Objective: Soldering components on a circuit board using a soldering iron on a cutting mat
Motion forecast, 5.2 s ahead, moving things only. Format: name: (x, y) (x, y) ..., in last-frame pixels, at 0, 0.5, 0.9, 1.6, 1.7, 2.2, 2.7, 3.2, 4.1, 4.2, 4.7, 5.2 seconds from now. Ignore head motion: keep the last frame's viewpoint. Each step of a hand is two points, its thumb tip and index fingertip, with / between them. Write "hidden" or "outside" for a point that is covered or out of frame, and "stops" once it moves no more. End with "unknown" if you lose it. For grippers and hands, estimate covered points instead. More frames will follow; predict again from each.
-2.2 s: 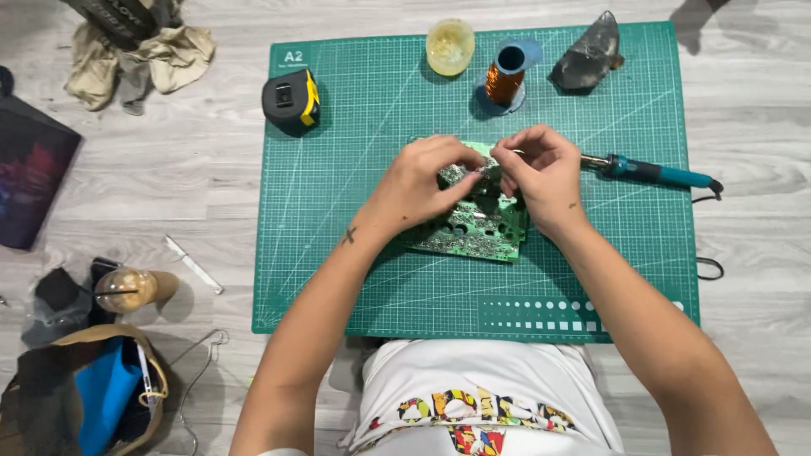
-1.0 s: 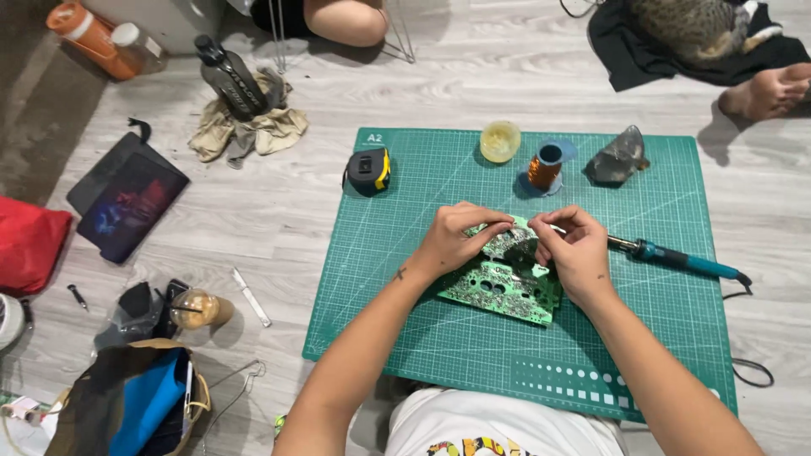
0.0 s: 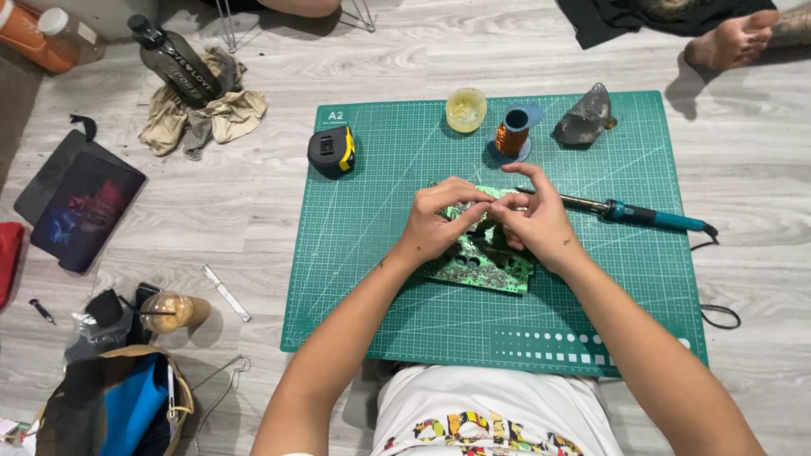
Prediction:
blue spool of copper wire: (513, 134) (513, 134) (513, 134) (520, 143) (517, 145) (407, 143) (377, 152) stops
left hand: (488, 207)/(491, 200) (493, 206)/(495, 201) (488, 187)/(497, 174) (525, 129)/(538, 113) (520, 120)/(535, 109) (415, 138)/(414, 105) (400, 147)/(404, 113) (488, 201)/(496, 196) (480, 212)/(480, 211) (480, 212)/(480, 211) (478, 206)/(476, 204) (474, 209)/(472, 208)
right hand: (495, 206)/(509, 164) (503, 203)/(501, 196) (506, 199)/(508, 198) (503, 218)/(513, 212) (503, 223)/(514, 217) (529, 214)/(540, 208) (519, 212)/(526, 207) (516, 195)/(518, 195) (506, 196)/(505, 202) (507, 194)/(506, 201) (503, 192)/(497, 194) (500, 196)/(501, 194)

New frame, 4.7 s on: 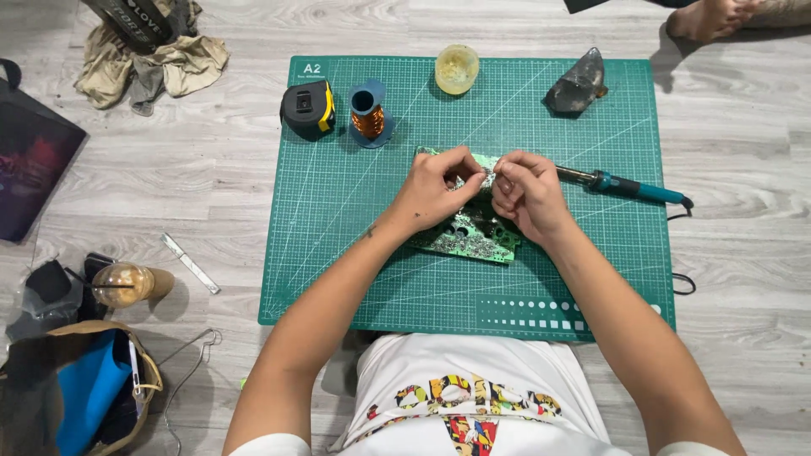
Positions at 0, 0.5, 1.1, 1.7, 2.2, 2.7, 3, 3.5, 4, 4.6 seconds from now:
left hand: (480, 178)/(479, 177) (476, 181)/(474, 180) (475, 181)/(476, 179) (479, 183)/(479, 182) (475, 179)/(475, 179) (465, 182)/(465, 181) (467, 183)/(471, 184) (472, 189)/(480, 188) (470, 183)/(478, 180) (466, 186)/(469, 184)
right hand: (503, 165)/(497, 167) (499, 170)/(500, 168) (499, 171)/(495, 169) (498, 173)/(497, 175) (491, 184)/(487, 182) (486, 188)/(480, 185) (483, 193)/(479, 188) (483, 199)/(480, 192) (485, 196)/(479, 188) (482, 201)/(477, 197)

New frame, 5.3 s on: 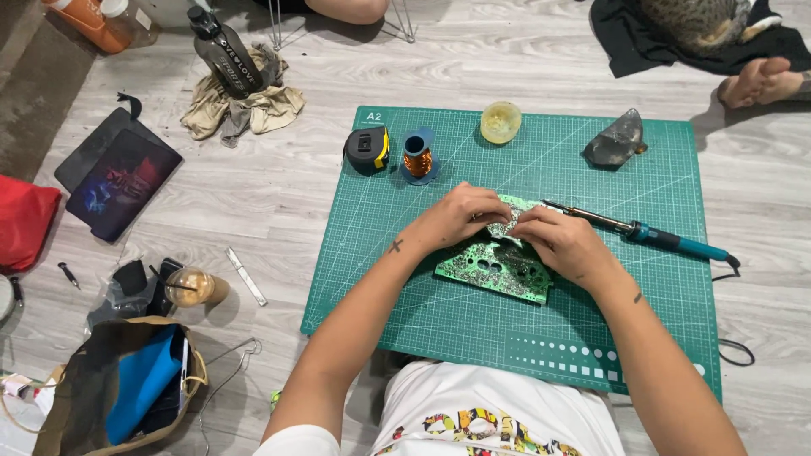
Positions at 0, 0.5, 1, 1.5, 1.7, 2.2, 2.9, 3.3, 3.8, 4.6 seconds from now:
left hand: (504, 220)/(509, 219) (505, 223)/(508, 221) (502, 223)/(505, 218) (505, 223)/(507, 219) (503, 225)/(504, 224) (486, 219)/(485, 217) (442, 222)/(437, 222) (431, 248)/(426, 246) (478, 243)/(478, 240) (478, 237)/(480, 238)
right hand: (519, 232)/(514, 233) (521, 229)/(514, 234) (520, 232)/(520, 218) (524, 226)/(520, 219) (524, 230)/(519, 221) (553, 224)/(549, 219) (536, 299)/(555, 267) (542, 260)/(552, 246) (568, 255)/(571, 241) (633, 261)/(642, 242)

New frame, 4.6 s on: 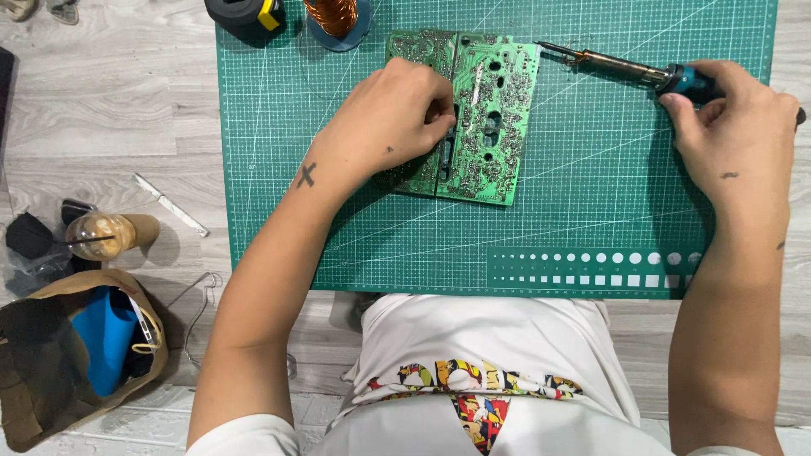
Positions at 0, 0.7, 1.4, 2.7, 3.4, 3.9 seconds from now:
teal and black soldering iron: (681, 81) (774, 44) (678, 69) (633, 112) (627, 111) (625, 112)
right hand: (678, 103)/(700, 68) (808, 54)/(751, 46) (655, 56)/(660, 51) (591, 100)/(605, 101) (589, 97)/(602, 103) (584, 96)/(601, 104)

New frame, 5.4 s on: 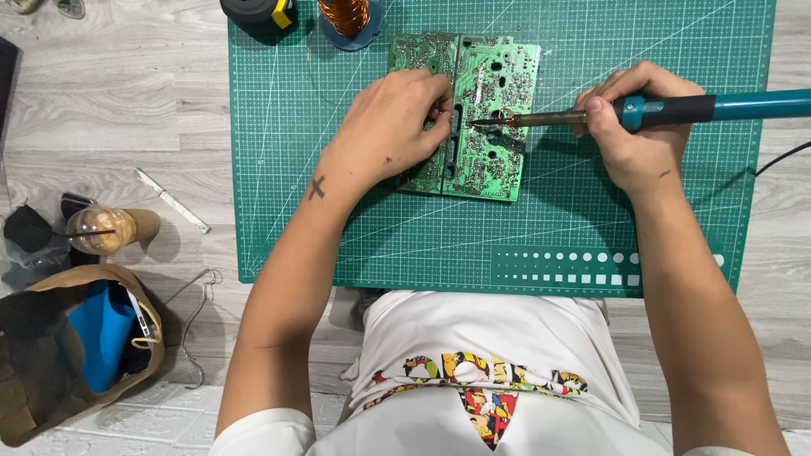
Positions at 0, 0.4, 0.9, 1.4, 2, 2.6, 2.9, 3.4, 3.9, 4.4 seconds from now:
teal and black soldering iron: (631, 113) (632, 111) (636, 116) (638, 119) (638, 113) (646, 110) (645, 109) (638, 111) (639, 106) (675, 74)
right hand: (586, 98)/(604, 104) (586, 97)/(605, 103) (593, 101)/(609, 106) (595, 105)/(610, 108) (597, 100)/(610, 102) (602, 97)/(618, 95) (605, 93)/(619, 97) (596, 96)/(613, 104) (598, 97)/(613, 102) (640, 62)/(653, 64)

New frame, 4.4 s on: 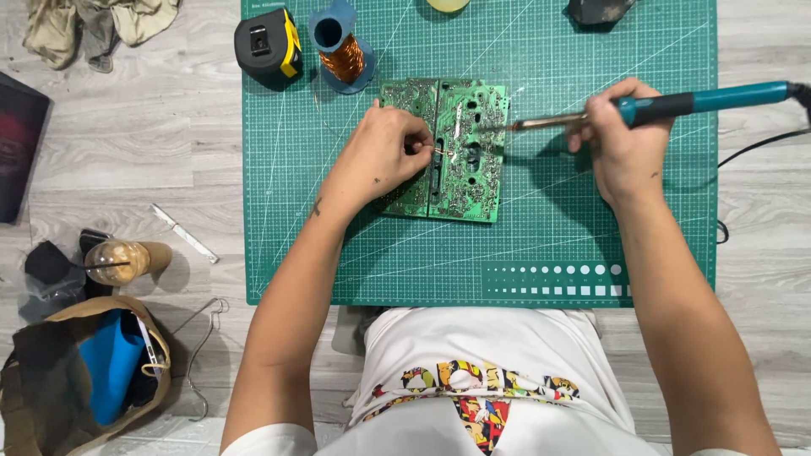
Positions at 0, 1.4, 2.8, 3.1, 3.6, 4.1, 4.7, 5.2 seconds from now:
teal and black soldering iron: (625, 111) (600, 102) stops
left hand: (427, 152)/(426, 150) (433, 156)/(429, 160) (433, 165)/(428, 166) (436, 169)/(426, 170) (435, 171)/(429, 169) (432, 175)/(428, 173) (383, 152)/(381, 151) (426, 173)/(439, 131)
right hand: (590, 101)/(602, 102) (462, 174)/(458, 153) (462, 164)/(464, 159) (464, 164)/(470, 162) (467, 164)/(473, 160) (460, 167)/(465, 165) (462, 166)/(463, 162) (458, 162)/(460, 159)

